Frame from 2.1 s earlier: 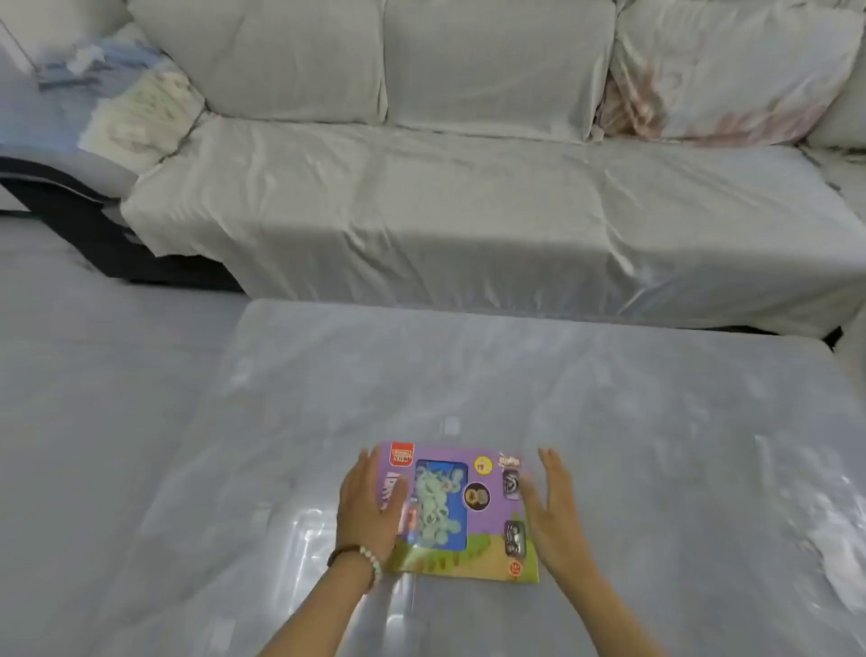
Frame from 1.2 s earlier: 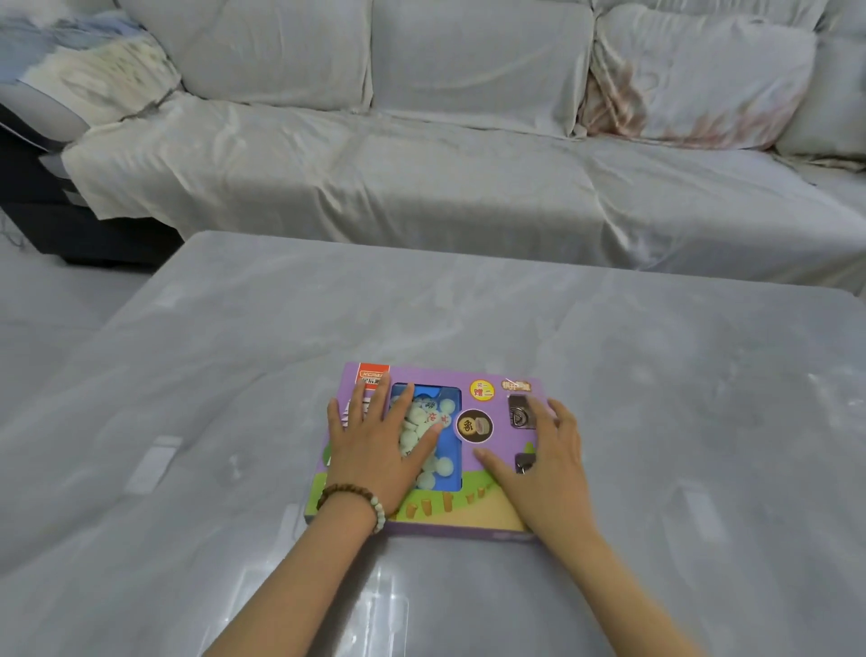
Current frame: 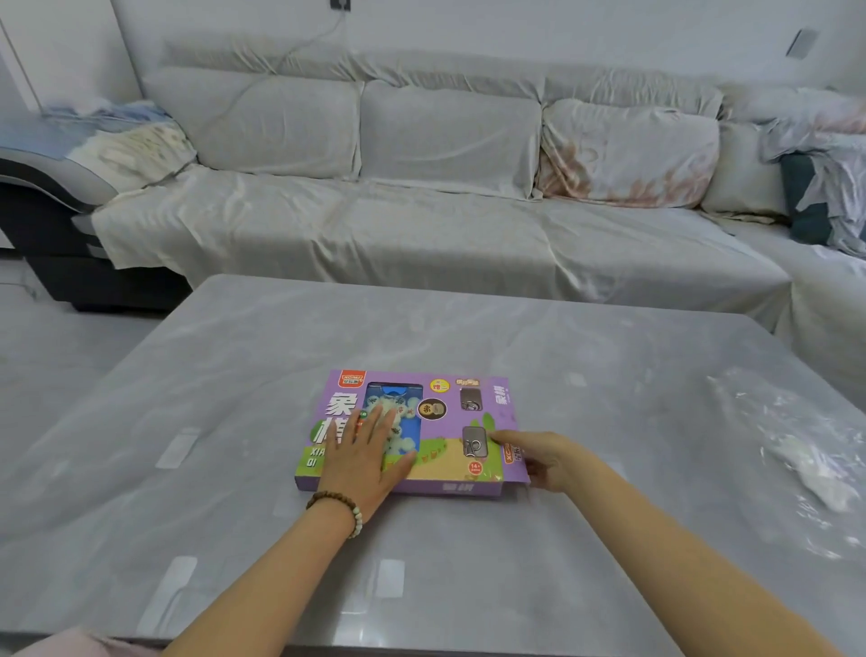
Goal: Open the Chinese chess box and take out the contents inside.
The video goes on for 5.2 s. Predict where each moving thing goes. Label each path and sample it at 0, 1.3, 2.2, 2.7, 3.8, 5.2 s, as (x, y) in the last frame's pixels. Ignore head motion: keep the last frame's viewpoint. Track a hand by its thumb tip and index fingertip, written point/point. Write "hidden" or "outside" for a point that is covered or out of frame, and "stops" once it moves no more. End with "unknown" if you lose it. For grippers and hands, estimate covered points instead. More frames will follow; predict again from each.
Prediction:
purple Chinese chess cardboard box: (409, 433) (429, 440) (408, 438) (389, 422) (642, 347) (637, 332)
blue plastic case of chess pieces: (395, 417) (556, 457) (636, 491) (511, 475) stops
clear plastic packaging tray: hidden (597, 466) (653, 498) (526, 490) stops
metal ring puzzle: (471, 400) (614, 442) (698, 474) (696, 472) (696, 472) (595, 458)
metal ring puzzle: (475, 442) hidden (732, 534) (600, 516) stops
white chessboard sheet with red grid: hidden hidden (682, 497) (568, 482) stops
left hand: (412, 451)/(392, 400) (479, 462)/(463, 418) (443, 436)/(426, 404) (319, 429)/(287, 429) (549, 372)/(542, 366) (517, 440)/(496, 402)
right hand: (482, 439)/(490, 447) (564, 463)/(573, 428) (532, 467)/(538, 435) (458, 437)/(470, 423) (622, 373)/(619, 361) (578, 459)/(579, 449)

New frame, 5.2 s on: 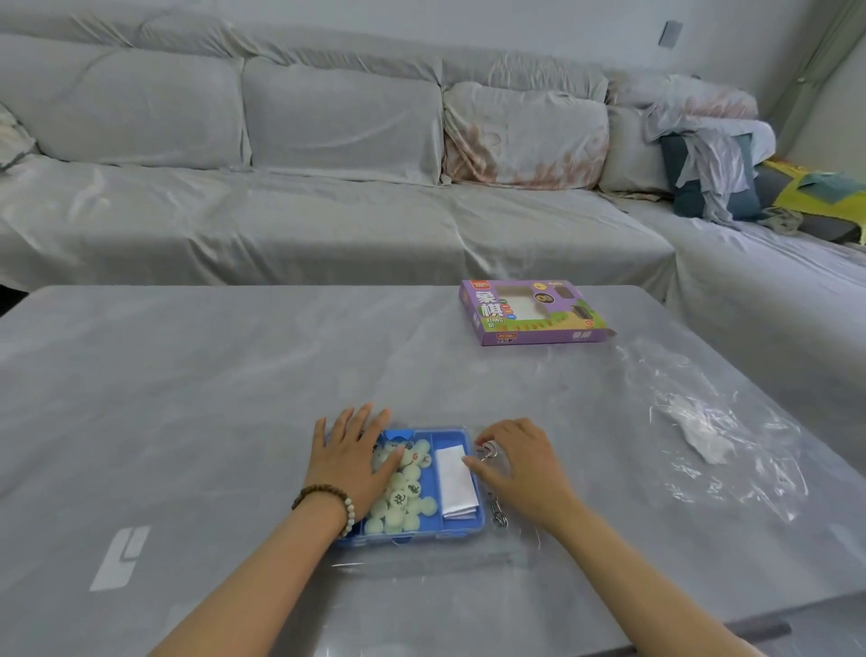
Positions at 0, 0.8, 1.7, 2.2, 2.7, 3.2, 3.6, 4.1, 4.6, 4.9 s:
metal ring puzzle: (489, 450) (515, 383) (495, 357) stops
metal ring puzzle: (499, 513) (499, 513) (499, 513) (501, 516) (502, 513) (517, 486) (513, 421) (508, 365) stops
left hand: (403, 444)/(386, 402) (477, 412)/(464, 395) (493, 408)/(482, 386) (473, 485)/(460, 438) (464, 480)/(460, 439) (522, 463)/(517, 458) (511, 412)/(512, 412) (503, 363)/(501, 364) (466, 375)/(459, 369) (410, 450)/(383, 407)
right hand: (468, 456)/(475, 441) (511, 378)/(516, 379) (514, 410)/(507, 405) (488, 521)/(483, 494) (498, 524)/(497, 524) (515, 493)/(520, 483) (519, 419)/(520, 416) (513, 361)/(510, 357) (506, 382)/(500, 372) (423, 431)/(414, 422)

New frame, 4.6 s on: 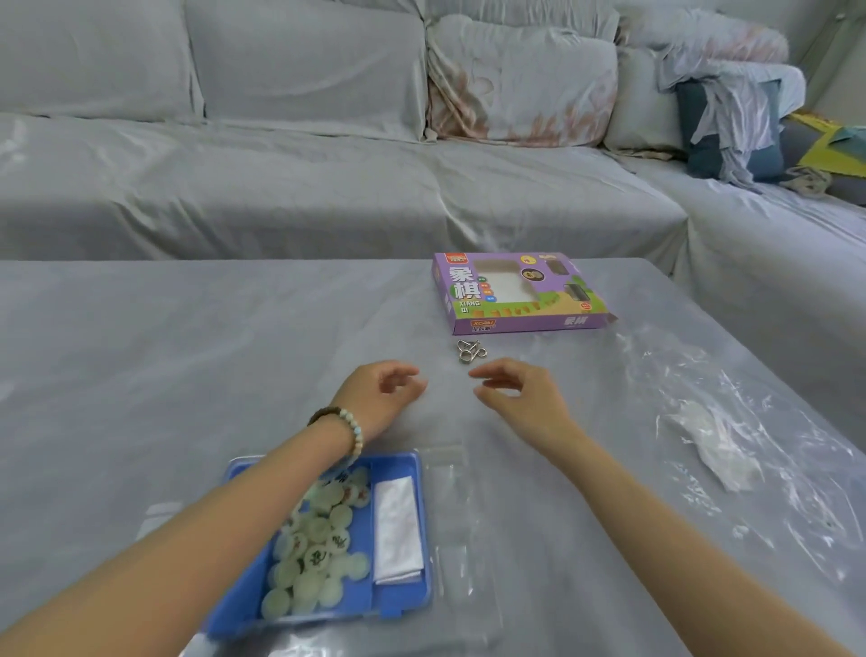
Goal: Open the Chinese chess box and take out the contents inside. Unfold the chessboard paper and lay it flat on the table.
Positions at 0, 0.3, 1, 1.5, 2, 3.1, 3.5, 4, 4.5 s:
blue plastic case of chess pieces: (325, 542) (328, 531) (329, 525) (316, 435) (80, 486) (58, 508) stops
clear plastic packaging tray: (355, 553) (355, 553) (355, 553) (355, 553) (355, 553) (355, 553) (355, 553) (355, 553) (440, 514)
small folded white leaflet: hidden hidden hidden (392, 497) (392, 497) (378, 490) (375, 520) (434, 477) (488, 437)
white chessboard sheet with red grid: (396, 530) (397, 536) (392, 555) (345, 520) outside outside stops
left hand: (422, 381)/(417, 371) (324, 502)/(306, 428) (307, 587)/(206, 435) (233, 468)/(169, 408) outside (340, 492)/(337, 499) (355, 537)/(345, 485) (349, 514)/(333, 501) (412, 519)/(389, 432)
right hand: (474, 390)/(467, 377) (356, 463)/(346, 449) (292, 478)/(333, 442) (291, 386)/(314, 344) (70, 485)/(110, 438) (387, 501)/(396, 489) (387, 518)/(382, 489) (395, 518)/(399, 482) (510, 452)/(508, 443)

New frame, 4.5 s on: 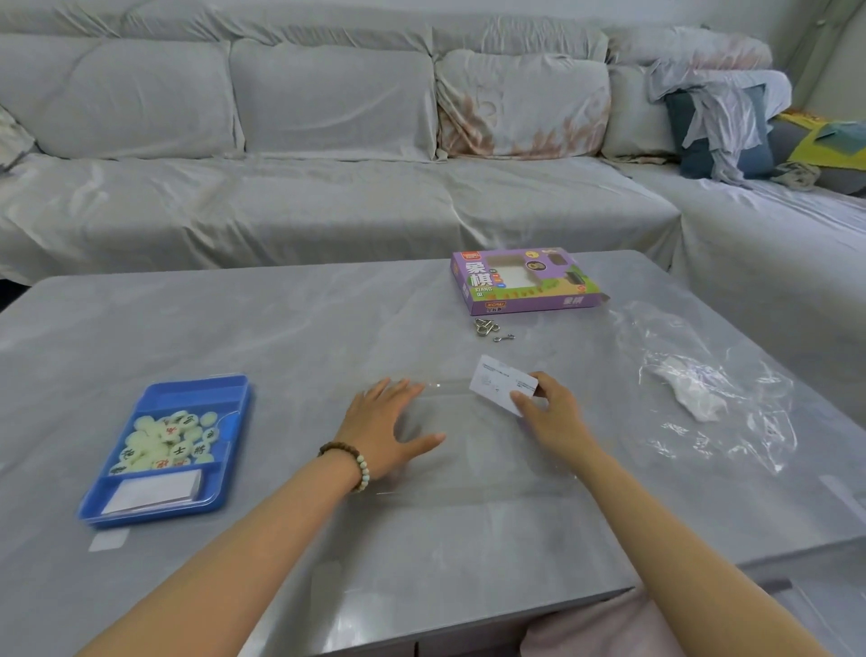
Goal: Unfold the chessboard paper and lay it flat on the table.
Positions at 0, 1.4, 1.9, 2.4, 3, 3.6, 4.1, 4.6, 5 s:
blue plastic case of chess pieces: (171, 448) (171, 448) (171, 448) (199, 443) (204, 445) (201, 444) (213, 432) (196, 441) (197, 438)
clear plastic packaging tray: (467, 442) (540, 385) (557, 371) stops
small folded white leaflet: (502, 385) (548, 320) stops
white chessboard sheet with red grid: (153, 492) (153, 492) (153, 492) (172, 489) (183, 489) (195, 484) (233, 467) (201, 468) (201, 468)
left hand: (448, 431)/(425, 378) (498, 337)/(484, 319) (293, 390)/(273, 363) (189, 468)/(172, 453) (201, 486)/(171, 441) (190, 465)/(176, 421) (262, 459)/(199, 408) outside (76, 458)/outside
right hand: (519, 391)/(517, 385) (534, 329)/(531, 317) (382, 386)/(378, 371) (216, 440)/(222, 423) (203, 428)/(220, 428) (262, 416)/(250, 431) (284, 417)/(262, 423) (237, 419)/(252, 442) (234, 421)/(252, 418)

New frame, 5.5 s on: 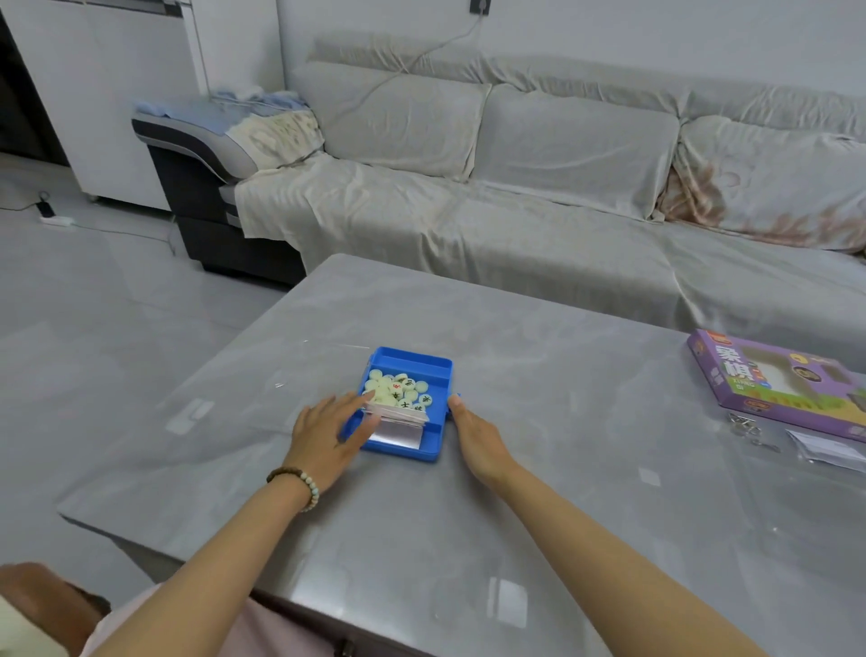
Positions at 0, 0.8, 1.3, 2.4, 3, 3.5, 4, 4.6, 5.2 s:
blue plastic case of chess pieces: (402, 402) (344, 372) stops
white chessboard sheet with red grid: (395, 427) (373, 349) (498, 412) (569, 509) (588, 452) (569, 496) (526, 508) (517, 501) (544, 516)
left hand: (373, 414)/(370, 390) (348, 324)/(349, 346) (467, 358)/(469, 395) (599, 425)/(627, 428) (524, 387)/(546, 401) (523, 398)/(506, 444) (501, 447)/(451, 395) (548, 589)/(514, 477) (513, 439)/(508, 438)
right hand: (448, 392)/(434, 398) (425, 334)/(400, 341) (562, 371)/(547, 427) (619, 415)/(585, 416) (648, 419)/(629, 412) (650, 427)/(624, 422) (584, 519)/(584, 514) (589, 507)/(637, 539) (588, 412)/(586, 433)

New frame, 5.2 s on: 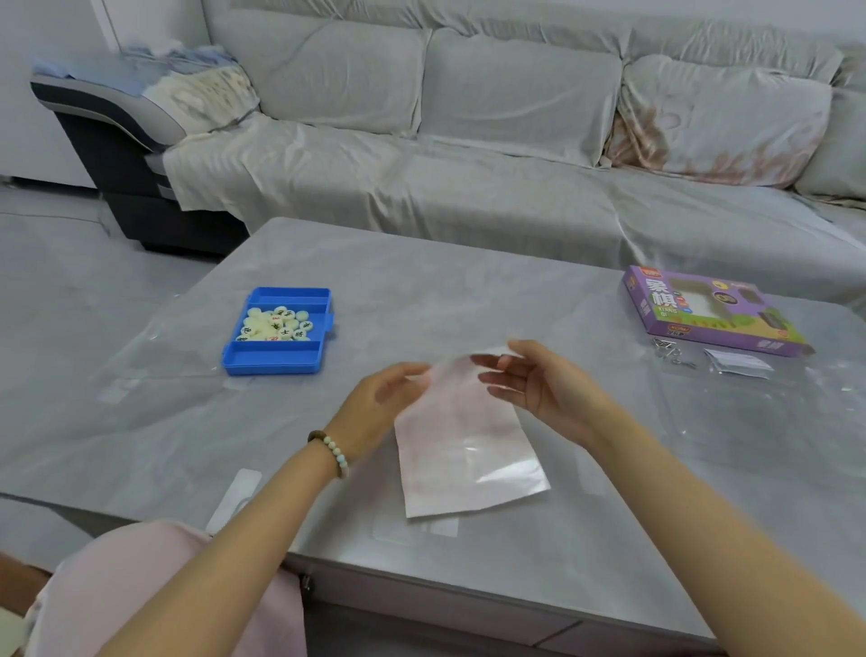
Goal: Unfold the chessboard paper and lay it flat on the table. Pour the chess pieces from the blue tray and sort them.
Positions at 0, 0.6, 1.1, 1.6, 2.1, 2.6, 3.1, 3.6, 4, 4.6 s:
white chessboard sheet with red grid: (464, 436) (457, 411) (462, 412) (463, 412) (501, 365) (470, 367) (466, 365) (470, 367) (480, 366) (480, 366)
left hand: (430, 369)/(433, 372) (390, 379)/(378, 356) (389, 423)/(393, 399) (444, 437)/(437, 393) (454, 420)/(431, 386) (418, 393)/(396, 364) (442, 392)/(427, 358) (411, 389)/(394, 351) (276, 350)/(257, 319) (222, 336)/(219, 318)
right hand: (505, 340)/(499, 358) (441, 346)/(429, 346) (409, 511)/(408, 462) (512, 418)/(504, 428) (605, 437)/(597, 448) (582, 445)/(594, 455) (482, 392)/(492, 362) (500, 401)/(510, 369) (353, 348)/(361, 318) (249, 312)/(282, 307)

